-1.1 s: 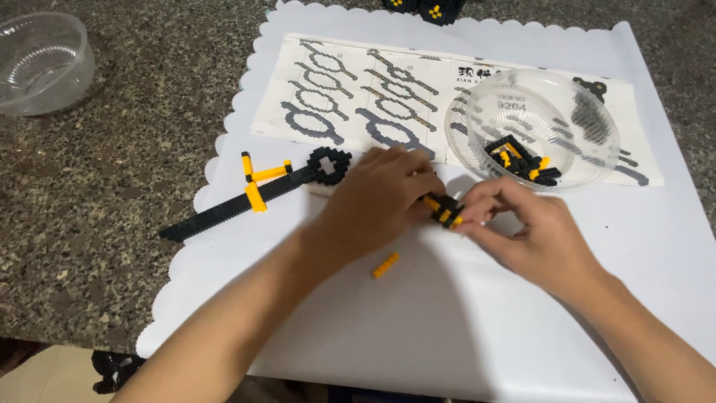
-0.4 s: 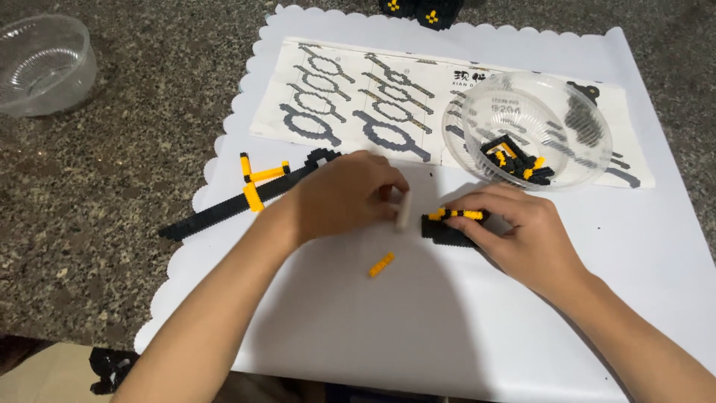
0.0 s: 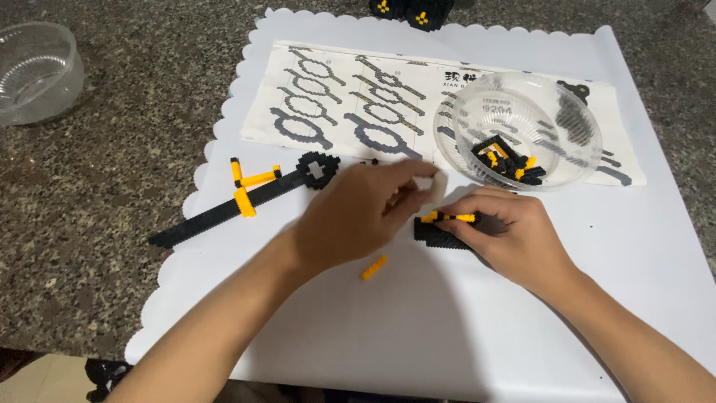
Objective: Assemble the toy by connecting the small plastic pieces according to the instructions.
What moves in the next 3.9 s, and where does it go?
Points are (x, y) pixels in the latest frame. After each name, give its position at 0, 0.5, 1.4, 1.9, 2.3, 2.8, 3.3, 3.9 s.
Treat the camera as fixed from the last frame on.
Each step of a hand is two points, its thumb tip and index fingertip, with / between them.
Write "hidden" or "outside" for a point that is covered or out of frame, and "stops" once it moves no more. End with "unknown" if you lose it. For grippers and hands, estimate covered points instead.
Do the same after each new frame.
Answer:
pale wooden stick: (436, 188) (440, 187) (436, 195) (375, 199) (330, 201) stops
clear plastic bowl of black and yellow bricks: (518, 131) (518, 131) (518, 131) (518, 131) (518, 131) (518, 131) (518, 131) (542, 138)
left hand: (425, 194)/(436, 179) (422, 198)/(428, 194) (423, 213)/(420, 208) (389, 191)/(394, 188) (427, 234)/(447, 204) (431, 237)/(433, 224) (424, 214)/(424, 208) (457, 253)/(480, 186)
right hand: (441, 225)/(440, 220) (444, 225)/(439, 220) (444, 227)/(440, 220) (452, 226)/(433, 231) (461, 209)/(458, 194) (468, 203)/(461, 190) (474, 204)/(467, 185) (502, 197)/(506, 143)

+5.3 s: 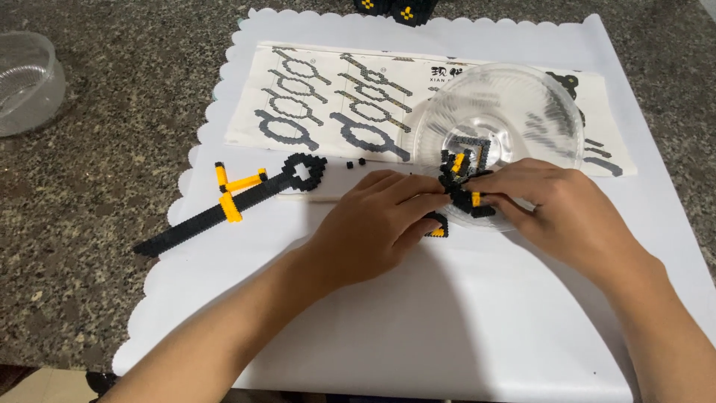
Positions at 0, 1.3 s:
left hand: (435, 222)/(446, 200) (438, 237)/(433, 213)
right hand: (495, 201)/(468, 185) (459, 228)/(465, 236)

